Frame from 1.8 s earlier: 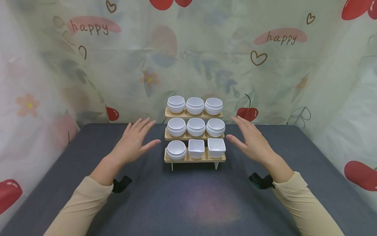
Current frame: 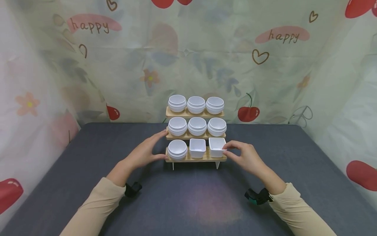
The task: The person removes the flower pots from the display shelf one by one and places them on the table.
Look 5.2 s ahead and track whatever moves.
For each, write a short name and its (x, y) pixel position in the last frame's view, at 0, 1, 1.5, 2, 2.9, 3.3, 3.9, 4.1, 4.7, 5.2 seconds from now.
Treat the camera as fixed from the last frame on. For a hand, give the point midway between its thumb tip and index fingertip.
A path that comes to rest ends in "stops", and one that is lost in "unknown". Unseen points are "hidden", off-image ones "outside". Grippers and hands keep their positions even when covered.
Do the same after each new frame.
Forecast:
white square flower pot: (217, 147) (217, 147) (214, 150) (205, 159) (175, 180) (167, 181) (162, 181) stops
right hand: (221, 150) (223, 152) (221, 155) (213, 164) (182, 181) (175, 182) (169, 182) (168, 182) (167, 184) (171, 177)

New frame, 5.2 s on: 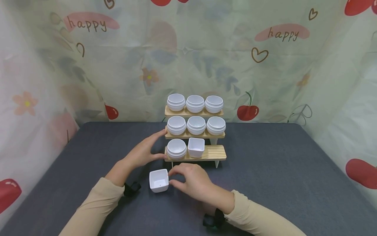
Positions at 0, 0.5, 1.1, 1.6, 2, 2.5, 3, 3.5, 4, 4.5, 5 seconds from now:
white square flower pot: (196, 147) (196, 147) (196, 147) (197, 147) (197, 147) (198, 146) (198, 146) (197, 146) (196, 148) (194, 156) (190, 163)
right hand: (170, 177) (184, 163) (202, 149) (201, 150) (201, 151) (203, 150) (203, 150) (204, 151) (203, 152) (200, 160) (197, 166)

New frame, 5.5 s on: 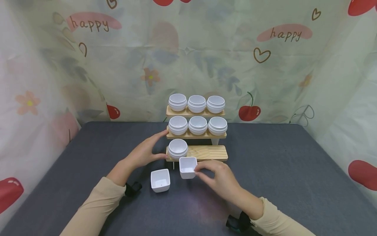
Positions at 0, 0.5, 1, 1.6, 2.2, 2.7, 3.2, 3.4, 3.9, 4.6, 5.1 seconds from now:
white square flower pot: (188, 168) (186, 172) (183, 176) (181, 178) stops
right hand: (195, 170) (193, 175) (190, 177) (187, 180) (187, 180) (185, 181) (185, 182) (185, 182) (186, 177) (188, 154) (185, 150)

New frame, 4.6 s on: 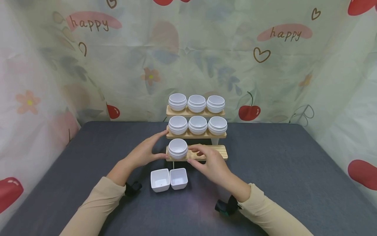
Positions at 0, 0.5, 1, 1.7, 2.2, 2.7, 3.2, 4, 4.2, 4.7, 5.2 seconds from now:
white round flower pot: (178, 149) (178, 149) (178, 149) (178, 149) (178, 149) (179, 148) (180, 149) (185, 149) (185, 150) (188, 149) (191, 150)
right hand: (188, 153) (185, 150) (183, 150) (183, 151) (183, 151) (184, 151) (186, 152) (190, 153) (191, 153) (193, 152) (196, 153)

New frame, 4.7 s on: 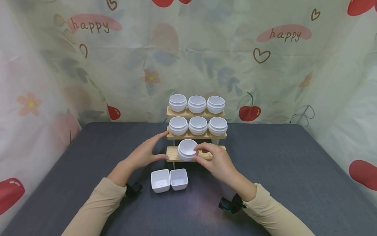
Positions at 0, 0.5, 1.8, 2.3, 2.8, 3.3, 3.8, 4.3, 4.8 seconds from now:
white round flower pot: (188, 149) (191, 151) (197, 157) (198, 160) (199, 163) (198, 168) (198, 171) (198, 174) (198, 175)
right hand: (193, 153) (197, 154) (202, 160) (204, 163) (204, 167) (204, 169) (204, 173) (203, 175) (203, 176)

